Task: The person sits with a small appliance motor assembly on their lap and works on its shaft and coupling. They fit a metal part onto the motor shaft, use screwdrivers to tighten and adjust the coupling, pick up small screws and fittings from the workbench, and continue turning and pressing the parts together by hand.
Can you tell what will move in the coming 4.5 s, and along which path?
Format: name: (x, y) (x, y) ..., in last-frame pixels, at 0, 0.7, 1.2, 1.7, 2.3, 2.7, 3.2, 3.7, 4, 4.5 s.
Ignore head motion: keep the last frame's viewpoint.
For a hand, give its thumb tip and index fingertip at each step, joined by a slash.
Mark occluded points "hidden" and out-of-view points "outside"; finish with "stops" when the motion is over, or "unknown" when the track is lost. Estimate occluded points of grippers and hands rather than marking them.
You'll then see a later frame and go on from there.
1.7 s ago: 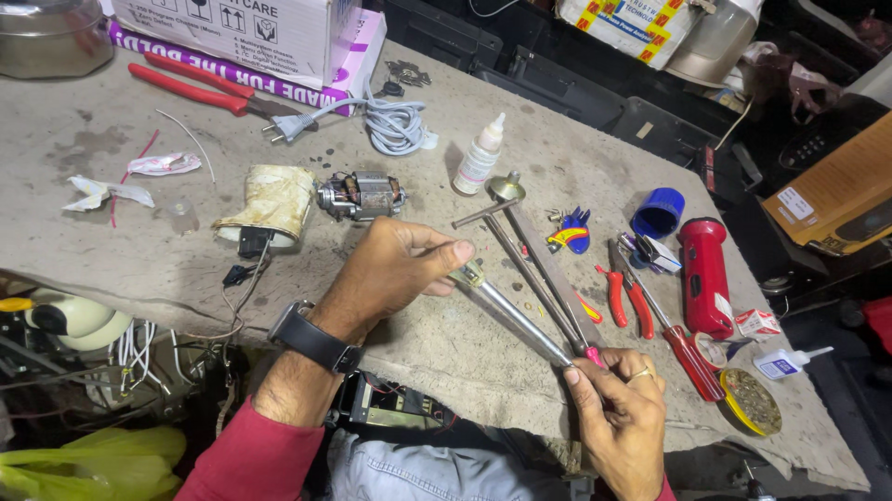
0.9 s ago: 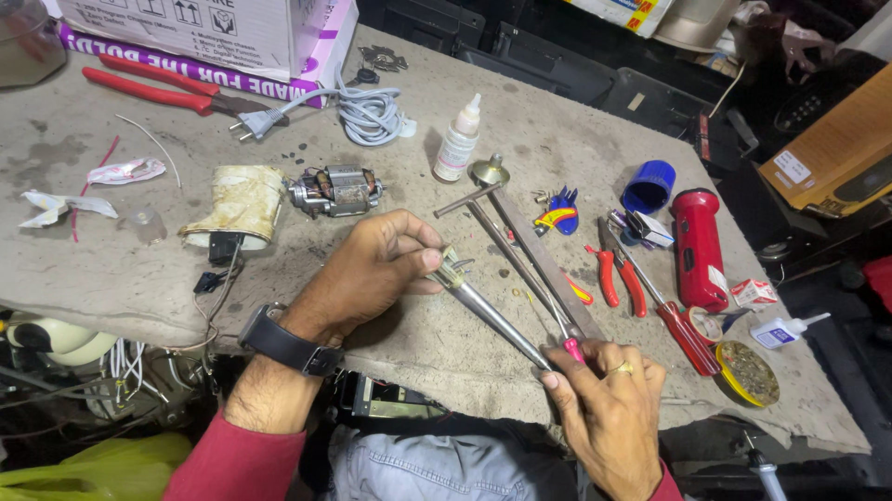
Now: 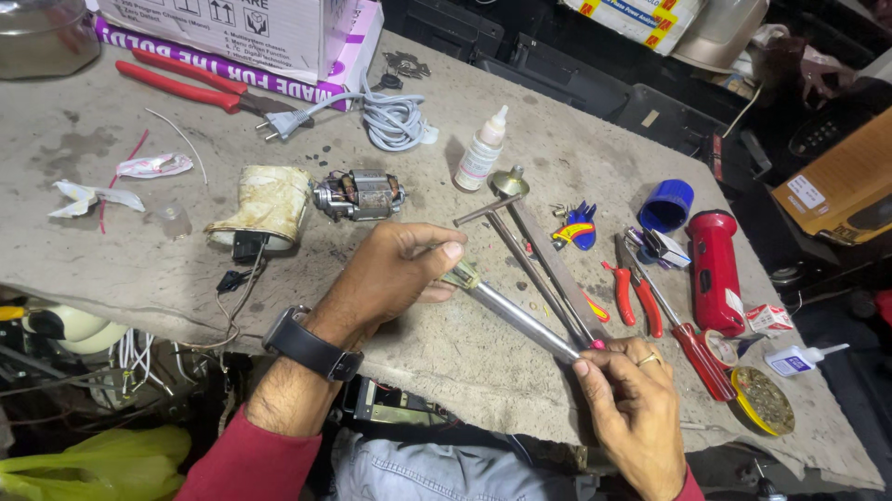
metal shaft with plastic coupling: (511, 310) (518, 315) (505, 315) (503, 312) (465, 276) (462, 278) (507, 325) (513, 326) (504, 319) (498, 315)
small pink-handled screwdriver: (596, 342) (602, 345) (525, 331) (518, 312) (508, 265) (498, 266) (613, 275) (612, 278) (528, 337) (516, 315)
left hand: (456, 253)/(464, 244) (459, 266)/(465, 248) (459, 261)/(472, 251) (460, 262)/(472, 252) (455, 259)/(472, 254) (450, 267)/(469, 257) (456, 271)/(471, 260) (460, 270)/(474, 260) stops
right hand: (580, 368)/(587, 358) (586, 367)/(594, 353) (529, 345)/(533, 319) (521, 329)/(525, 304) (476, 288)/(486, 265) (466, 283)/(477, 273) (584, 281)/(591, 276) (604, 307)/(612, 269) (527, 346)/(539, 336) (517, 330)/(528, 318)

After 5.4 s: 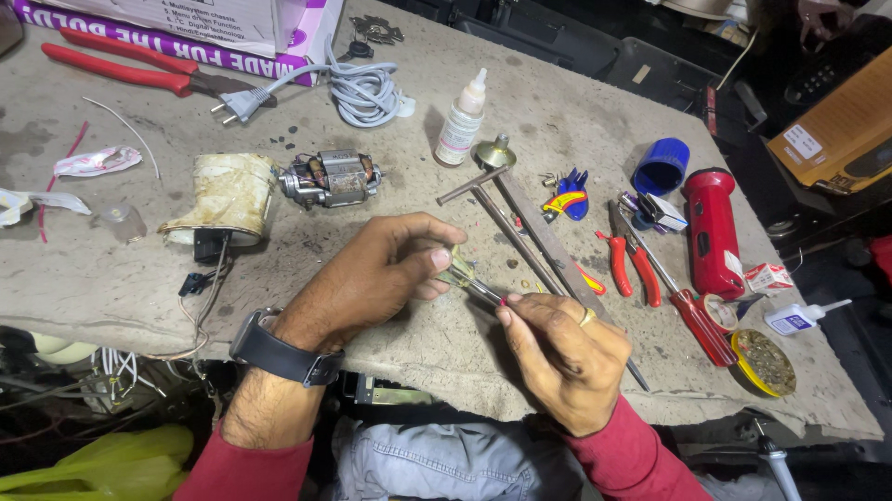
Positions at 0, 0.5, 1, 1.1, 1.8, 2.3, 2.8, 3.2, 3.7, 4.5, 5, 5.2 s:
metal shaft with plastic coupling: (488, 296) (486, 296) (487, 295) (487, 295) (489, 296) (503, 312) (507, 313) (508, 313) (516, 313) (528, 297) (538, 288) (536, 296)
small pink-handled screwdriver: (506, 301) (504, 303) (504, 298) (504, 298) (507, 300) (560, 281) (615, 345) (590, 355) (604, 357) (624, 328) (638, 311) (647, 306)
left hand: (449, 257)/(463, 243) (447, 258)/(462, 244) (449, 256)/(463, 243) (449, 257)/(464, 244) (451, 265)/(463, 248) (445, 288)/(459, 245) (445, 287)/(463, 245) (443, 263)/(451, 235) (448, 259)/(454, 247) (463, 237)/(457, 263) (463, 272)/(466, 248) (460, 284)/(464, 252)
right hand: (508, 315)/(519, 309) (507, 315)/(516, 307) (504, 309)/(514, 300) (505, 309)/(515, 299) (510, 315)/(520, 307) (556, 296)/(562, 269) (585, 352)/(605, 337) (572, 365)/(580, 360) (588, 369)/(581, 380) (608, 336)/(604, 354) (631, 317)/(617, 337) (636, 317)/(618, 331)

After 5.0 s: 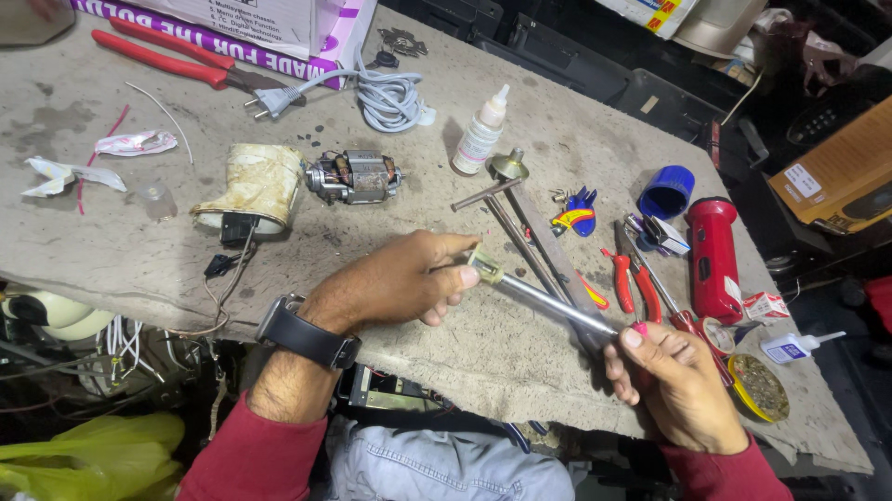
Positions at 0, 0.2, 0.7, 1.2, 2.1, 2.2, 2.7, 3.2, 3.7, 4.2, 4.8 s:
metal shaft with plastic coupling: (544, 299) (542, 306) (545, 317) (545, 298) (528, 249) (525, 251) (527, 251) (527, 251) (530, 254) (533, 264) (523, 254)
small pink-handled screwdriver: (640, 328) (648, 324) (648, 331) (664, 290) (528, 317) (519, 312) (502, 314) (503, 320) (543, 333) hidden hidden
left hand: (474, 277)/(477, 255) (470, 288)/(475, 259) (468, 323)/(476, 272) (473, 332)/(489, 271) (463, 298)/(462, 250) (461, 298)/(461, 253) (458, 298)/(461, 254) (459, 298)/(461, 260) (458, 299)/(459, 265) stops
right hand: (632, 334)/(617, 353) (637, 335)/(619, 347) (636, 342)/(623, 349) (641, 297)/(629, 293) (516, 317)/(531, 310) (506, 317)/(523, 306) (485, 320)/(500, 304) (487, 328)/(500, 314) (534, 342)/(549, 325) (501, 349)/(499, 304) (471, 326)/(473, 283)

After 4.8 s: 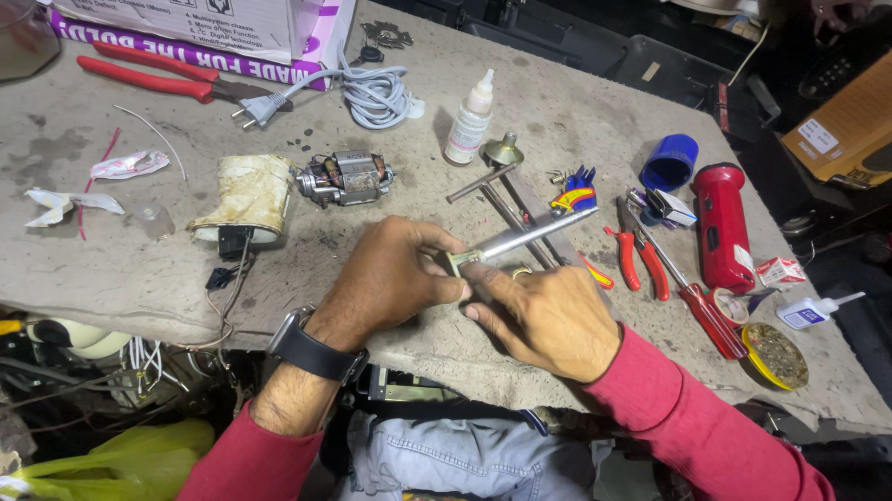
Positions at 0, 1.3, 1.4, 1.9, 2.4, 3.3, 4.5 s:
metal shaft with plastic coupling: (521, 238) (526, 310) (524, 331) (518, 334) (526, 338) stops
small pink-handled screwdriver: hidden (565, 320) (565, 320) (560, 307) (572, 301) (555, 274) (559, 254)
left hand: (460, 293)/(459, 259) (469, 304)/(468, 246) (467, 310)/(472, 254) (455, 317)/(465, 266) (462, 318)/(461, 266) (457, 316)/(450, 275) (460, 300)/(467, 262)
right hand: (474, 315)/(473, 271) (559, 334)/(561, 311) (570, 307)/(568, 293) (547, 314)/(572, 297) (569, 324)/(574, 300) (551, 294)/(558, 275) (555, 263)/(554, 247)

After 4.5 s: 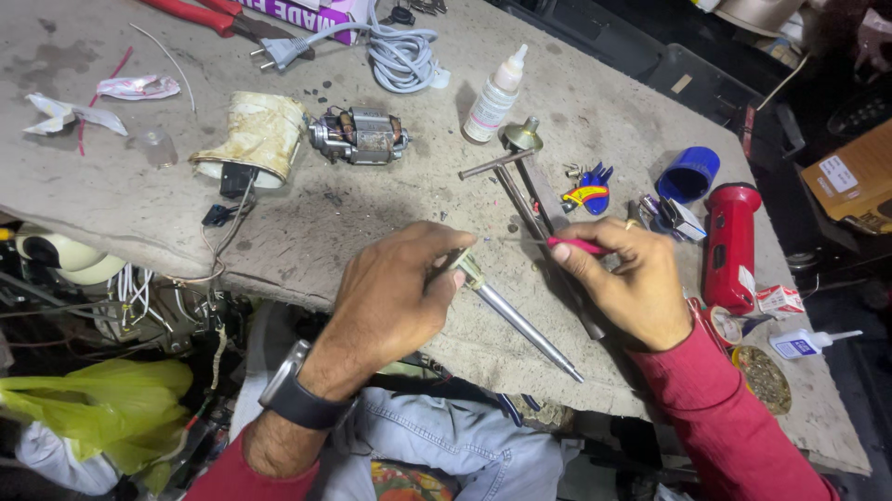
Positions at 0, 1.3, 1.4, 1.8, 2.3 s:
metal shaft with plastic coupling: (519, 321) outside outside stops
small pink-handled screwdriver: (560, 242) (542, 376) stops
left hand: (453, 277)/(465, 240) outside outside outside outside
right hand: (554, 254)/(556, 238) outside outside outside outside

